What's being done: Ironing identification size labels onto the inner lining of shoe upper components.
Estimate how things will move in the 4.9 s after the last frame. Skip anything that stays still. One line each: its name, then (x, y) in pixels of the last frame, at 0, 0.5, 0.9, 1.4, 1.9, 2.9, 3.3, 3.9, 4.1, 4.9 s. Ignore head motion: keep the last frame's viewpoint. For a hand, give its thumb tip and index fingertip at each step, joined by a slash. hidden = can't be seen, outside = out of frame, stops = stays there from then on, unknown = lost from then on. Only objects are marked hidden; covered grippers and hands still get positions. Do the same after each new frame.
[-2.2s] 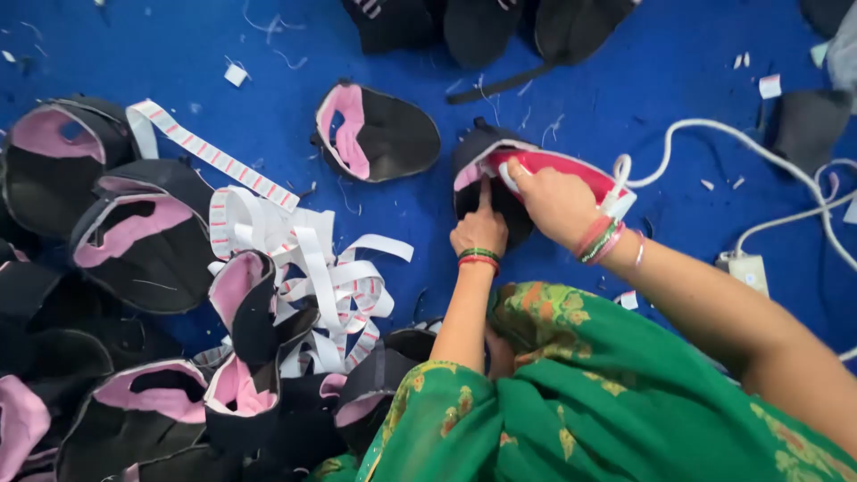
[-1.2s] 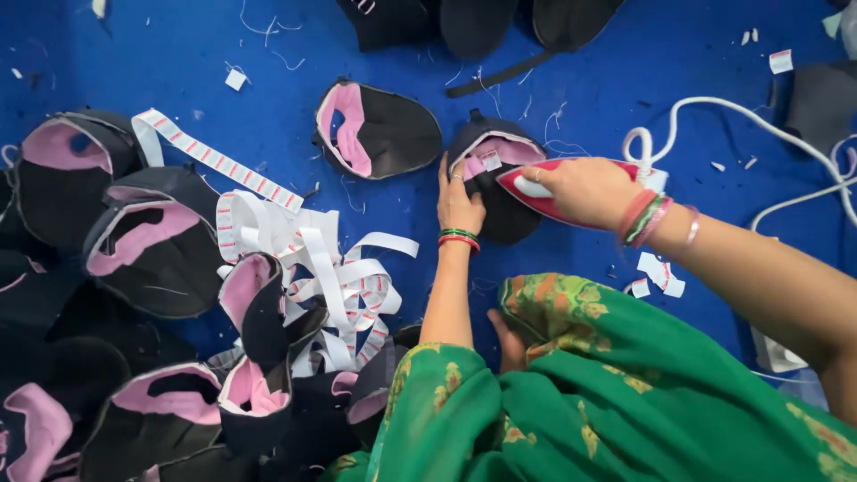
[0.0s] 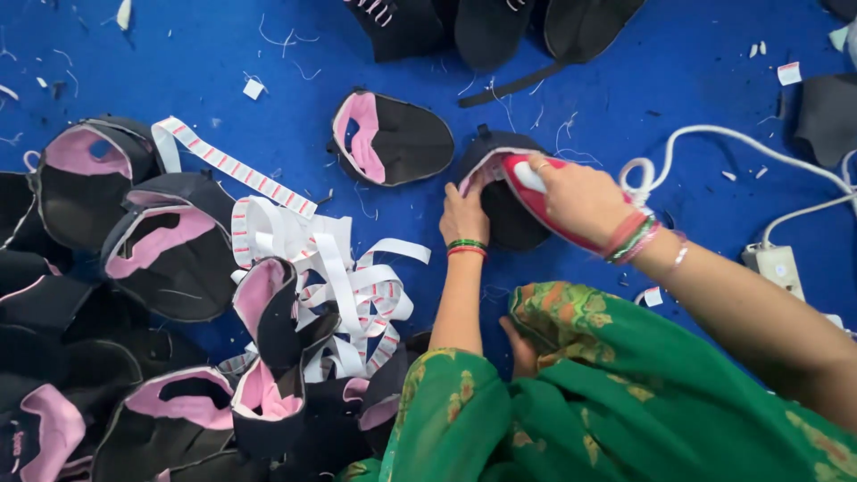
red and white electric iron: (556, 198) (550, 197) (566, 202) (585, 196) (658, 99) (666, 121) stops
black shoe upper with pink lining: (391, 138) (391, 138) (391, 138) (391, 138) (391, 138) (391, 138) (492, 211) (498, 215) (503, 206) (503, 206)
small white size label: hidden hidden hidden hidden hidden hidden hidden (417, 306) (446, 268) (453, 283)
left hand: (471, 206)/(478, 173) (469, 205)/(477, 179) (466, 205)/(484, 169) (472, 197)/(486, 177) outside (418, 260)/(431, 259) (419, 319)/(412, 312) (409, 306)/(410, 304) (435, 284)/(435, 276) (451, 286)/(451, 283)
right hand: (550, 193)/(533, 163) (536, 200)/(518, 166) (541, 191)/(539, 167) (564, 199)/(546, 171) (666, 126)/(683, 101) (589, 213)/(586, 208) (499, 252)/(491, 242) (517, 241)/(510, 234) (488, 270)/(484, 270) (472, 284)/(469, 280)

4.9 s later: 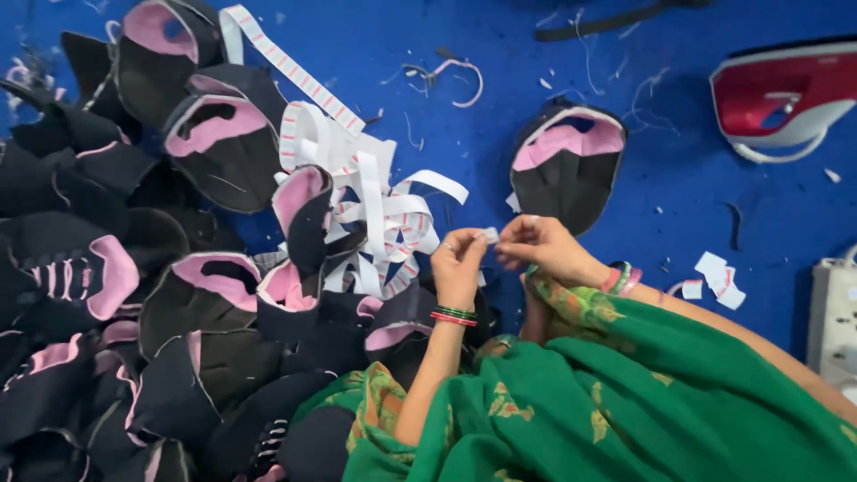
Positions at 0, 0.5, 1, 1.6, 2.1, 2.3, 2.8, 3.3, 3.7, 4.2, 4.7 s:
red and white electric iron: (785, 102) (785, 102) (785, 102) (785, 102) (785, 102) (785, 102) (805, 88) (644, 145) (644, 143) (648, 154) (617, 157)
black shoe upper with pink lining: (566, 166) (565, 153) (569, 155) (574, 141) (569, 143) (566, 143) (570, 143) (565, 143) (572, 142) (581, 151) (570, 147)
small white size label: (490, 236) (540, 138) (550, 130) (563, 120) (558, 124) (556, 125) (564, 120) (561, 122) (567, 120) hidden hidden
left hand: (487, 239)/(488, 236) (533, 132)/(547, 119) (559, 120)/(552, 126) (551, 158)/(556, 125) (551, 160)/(548, 131) (556, 173)/(547, 128) (554, 175)/(555, 126) (555, 175)/(553, 124) (558, 165)/(559, 122) (549, 163)/(547, 145) (546, 178)/(536, 134)
right hand: (509, 241)/(507, 236) (559, 212)/(563, 156) (562, 209)/(569, 139) (561, 195)/(569, 127) (564, 187)/(561, 129) (580, 180)/(585, 136) (764, 114)/(799, 106) (600, 159)/(615, 113) (595, 148)/(609, 116) (598, 142)/(609, 115) (578, 134)/(590, 101)

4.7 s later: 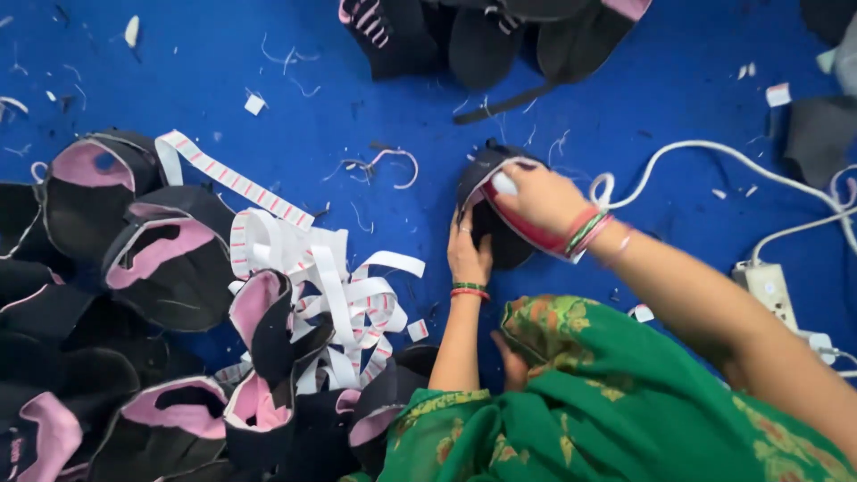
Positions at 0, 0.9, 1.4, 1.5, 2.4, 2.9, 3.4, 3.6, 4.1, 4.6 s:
red and white electric iron: (538, 210) (530, 217) (531, 214) (528, 210) (649, 253) (651, 172) (677, 160) (687, 161) stops
black shoe upper with pink lining: (498, 208) (498, 210) (498, 211) (495, 211) (465, 236) hidden hidden hidden hidden hidden
black shoe upper with pink lining: (262, 319) (262, 319) (262, 319) (262, 319) (262, 319) (262, 319) (341, 191) (541, 222) (517, 205) (520, 207)
small white size label: hidden hidden hidden hidden hidden (472, 267) (472, 267) (472, 267) (472, 267) (449, 263)
left hand: (487, 236)/(468, 201) (485, 239)/(464, 200) (483, 239)/(464, 202) (483, 239)/(464, 202) (441, 191)/(431, 196) (358, 223)/(332, 190) (398, 233)/(381, 201) (552, 255)/(557, 225) (443, 268)/(439, 259) (445, 262)/(442, 262)
right hand: (501, 197)/(505, 167) (504, 213)/(513, 185) (498, 215)/(505, 189) (495, 201)/(504, 178) (627, 232)/(635, 199) (627, 172)/(627, 159) (666, 205)/(687, 192) (616, 249)/(614, 244) (575, 226)/(577, 211) (519, 231)/(511, 195)

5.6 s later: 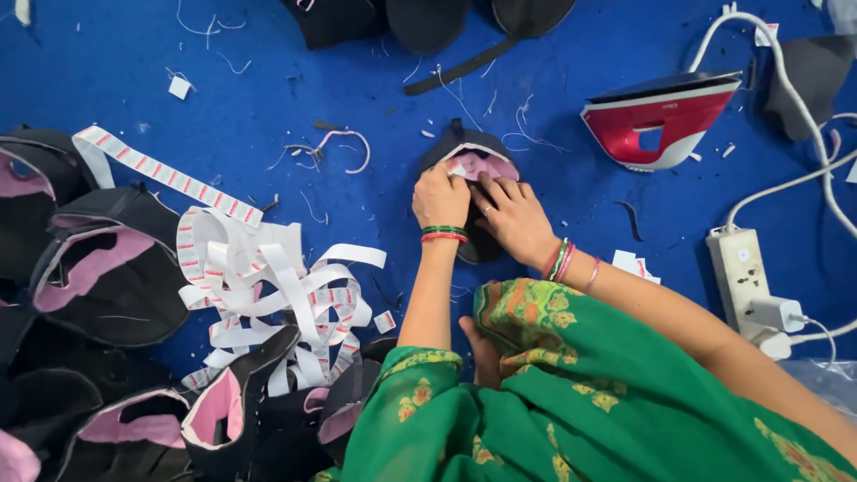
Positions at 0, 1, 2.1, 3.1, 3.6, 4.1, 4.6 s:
red and white electric iron: (656, 123) (656, 123) (656, 123) (656, 123) (570, 214) (531, 161) (532, 173)
black shoe upper with pink lining: (469, 190) (472, 197) (468, 170) stops
small white size label: (457, 170) (461, 180) (450, 153) (462, 152) stops
left hand: (452, 174)/(451, 162) (465, 210)/(463, 180) (463, 189)/(454, 154) (484, 203)/(453, 151) (468, 194)/(454, 148) (473, 192)/(457, 151) (465, 197)/(455, 155)
right hand: (481, 226)/(472, 187) (485, 223)/(469, 173) (480, 198)/(462, 152) (625, 183)/(680, 165) (557, 200)/(583, 162) (478, 173)/(484, 143) (490, 173)/(497, 144)

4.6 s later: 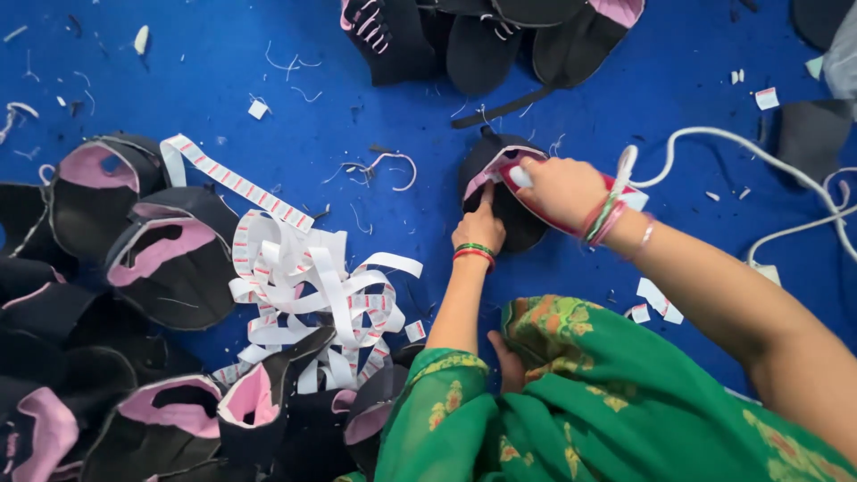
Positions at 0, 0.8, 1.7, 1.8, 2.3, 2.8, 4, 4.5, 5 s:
red and white electric iron: (562, 194) (556, 206) (548, 203) (557, 199) (541, 206) (540, 201) (642, 219) (643, 186) (645, 162)
left hand: (495, 220)/(488, 180) (492, 222)/(470, 179) (491, 224)/(471, 180) (489, 222)/(472, 177) (484, 222)/(474, 183) (481, 224)/(468, 180) (400, 19)/outside (584, 319)/(595, 309) (232, 250)/(198, 257)
right hand: (522, 194)/(530, 169) (522, 205)/(520, 173) (513, 210)/(521, 185) (516, 202)/(527, 179) (507, 185)/(512, 158) (503, 200)/(510, 174) (631, 210)/(644, 188) unknown

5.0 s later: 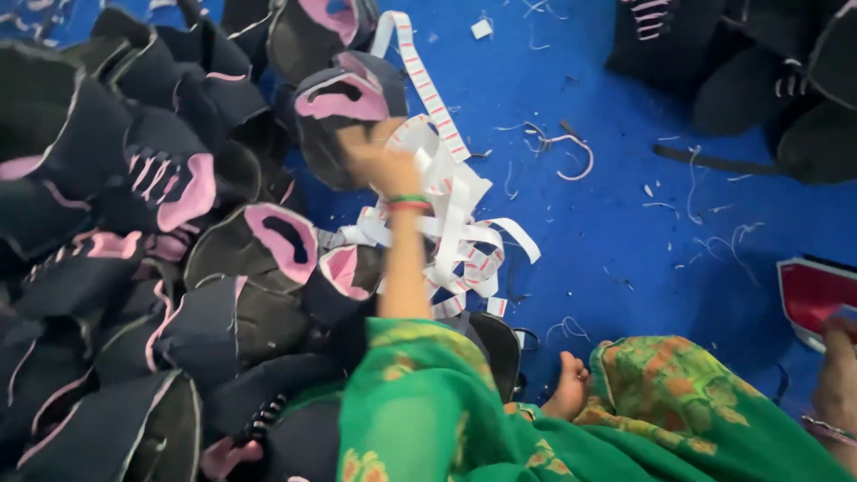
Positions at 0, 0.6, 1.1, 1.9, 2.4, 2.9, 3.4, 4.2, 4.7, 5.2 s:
red and white electric iron: (820, 301) outside stops
black shoe upper with pink lining: (343, 123) (503, 135) (675, 244) (675, 244) (675, 244) (673, 249) (677, 243) (659, 279) (658, 277) (658, 270)
small white size label: (497, 307) (497, 307) (497, 307) (497, 307) (497, 307) (569, 308) (567, 302) (595, 304) (631, 297) (658, 251)
small white size label: hidden hidden (490, 344) (498, 349) (547, 342) (547, 342) (547, 342) (547, 342) hidden hidden
left hand: (389, 150)/(362, 139) (476, 174)/(463, 139) (467, 368)/(460, 371) (473, 375)/(471, 375) (490, 346)/(495, 344) (564, 312)/(580, 301) (559, 308)/(571, 298) (587, 300)/(594, 289) (627, 292)/(630, 285) (657, 243)/(660, 237)
right hand: (829, 343)/(825, 338) (617, 366)/(604, 363) (590, 337)/(585, 330) (502, 353)/(494, 328) (587, 332)/(587, 322) (681, 292)/(733, 286) (682, 258)/(696, 231) (654, 305)/(652, 299) (658, 308)/(666, 292) (647, 307)/(674, 263)

